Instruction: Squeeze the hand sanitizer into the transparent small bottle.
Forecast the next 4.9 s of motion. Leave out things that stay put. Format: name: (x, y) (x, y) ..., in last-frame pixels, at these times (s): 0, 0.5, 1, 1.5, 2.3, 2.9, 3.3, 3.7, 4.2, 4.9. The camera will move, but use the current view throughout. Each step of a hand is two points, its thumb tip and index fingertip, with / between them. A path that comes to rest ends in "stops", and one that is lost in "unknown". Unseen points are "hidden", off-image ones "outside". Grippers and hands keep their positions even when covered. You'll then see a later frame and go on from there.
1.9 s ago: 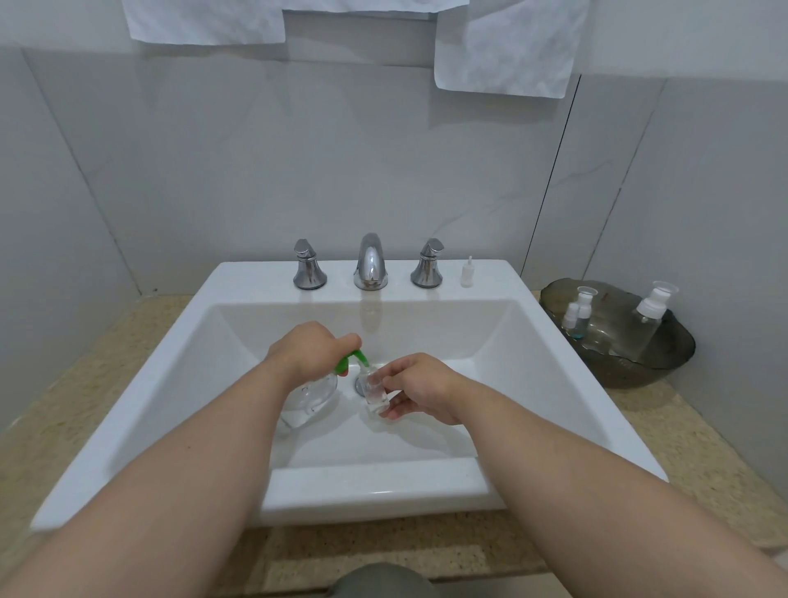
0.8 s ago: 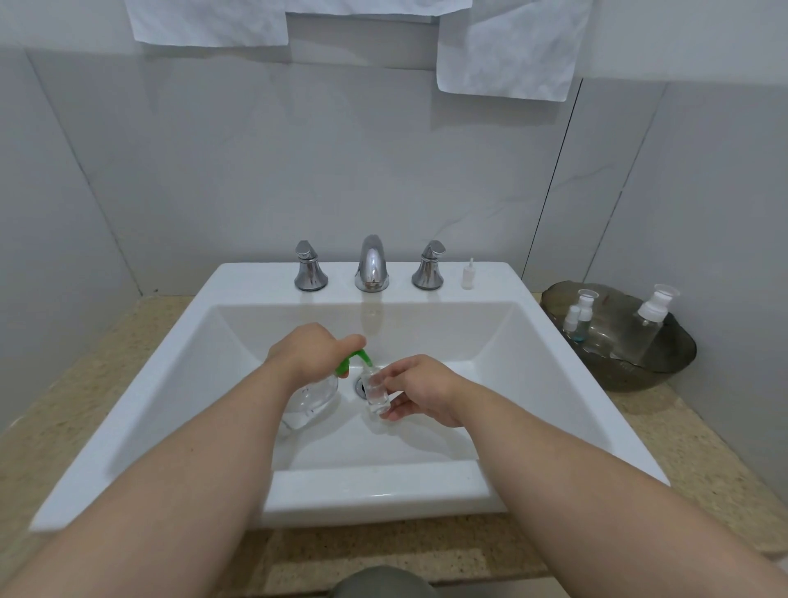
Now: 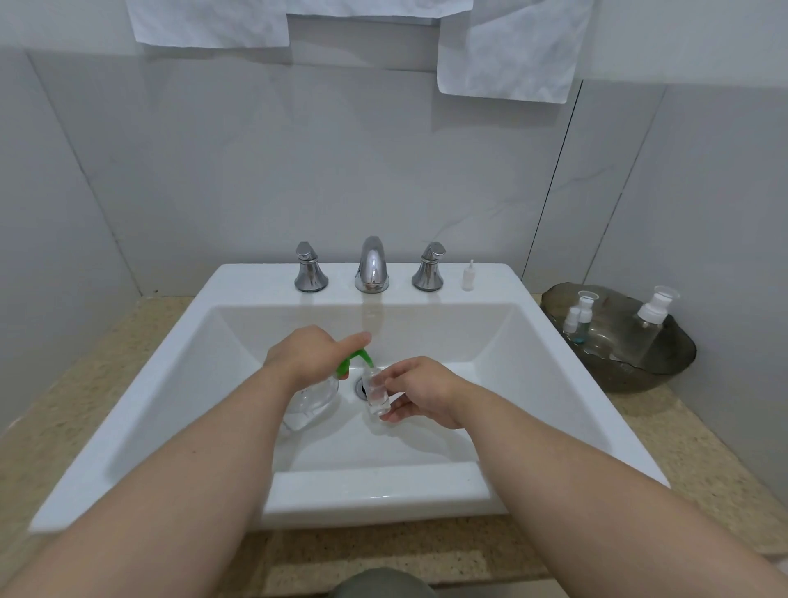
left hand: (365, 331)/(338, 375) (359, 340)/(340, 375) (349, 348)/(338, 374) (368, 334)/(340, 375) (360, 343)/(341, 377) (358, 349)/(346, 378) (354, 350)/(344, 378) (368, 338)/(342, 378) (361, 347)/(346, 378) (356, 350)/(342, 377)
right hand: (389, 393)/(373, 391) (382, 407)/(374, 390) (376, 409)/(371, 393) (387, 416)/(374, 392) (391, 424)/(377, 399) (386, 430)/(379, 403) (383, 426)/(376, 399) stops

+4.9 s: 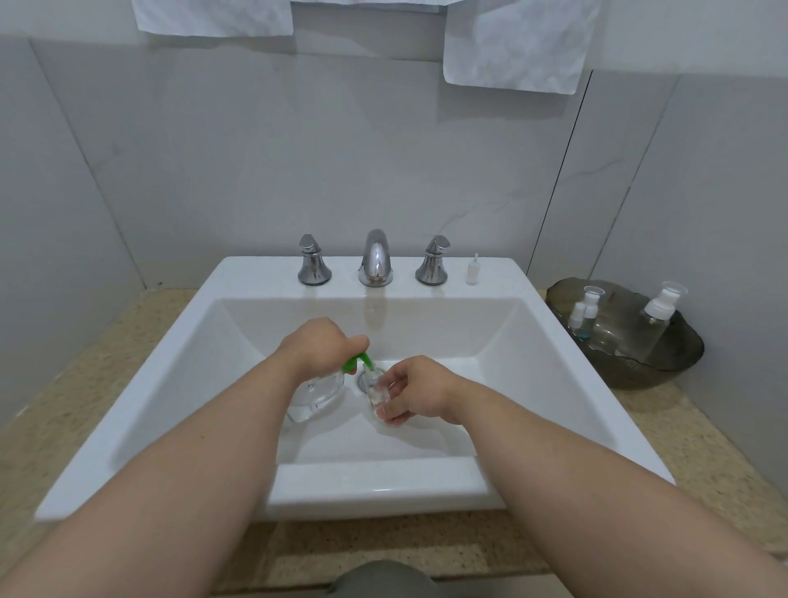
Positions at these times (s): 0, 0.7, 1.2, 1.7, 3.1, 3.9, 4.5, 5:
left hand: (359, 343)/(345, 370) (368, 338)/(347, 368) (362, 342)/(345, 370) (360, 344)/(345, 370) (364, 343)/(343, 368) (376, 329)/(348, 371) (367, 341)/(341, 370) (356, 339)/(340, 372)
right hand: (385, 418)/(380, 395) (384, 415)/(384, 393) (383, 416)/(382, 394) (383, 417)/(382, 395) (380, 410)/(385, 394) (377, 398)/(382, 383) (376, 402)/(379, 390) (379, 407)/(378, 397)

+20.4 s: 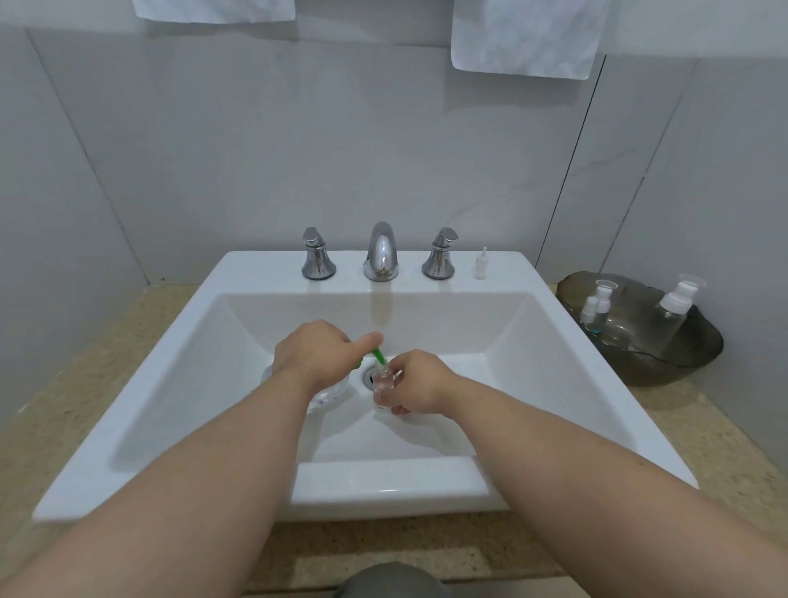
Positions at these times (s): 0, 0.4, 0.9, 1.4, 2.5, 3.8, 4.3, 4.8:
left hand: (373, 331)/(342, 364) (368, 326)/(336, 365) (366, 328)/(337, 364) (360, 331)/(337, 362) (362, 327)/(336, 364) (354, 328)/(339, 358) (360, 323)/(331, 360) (355, 327)/(329, 357)

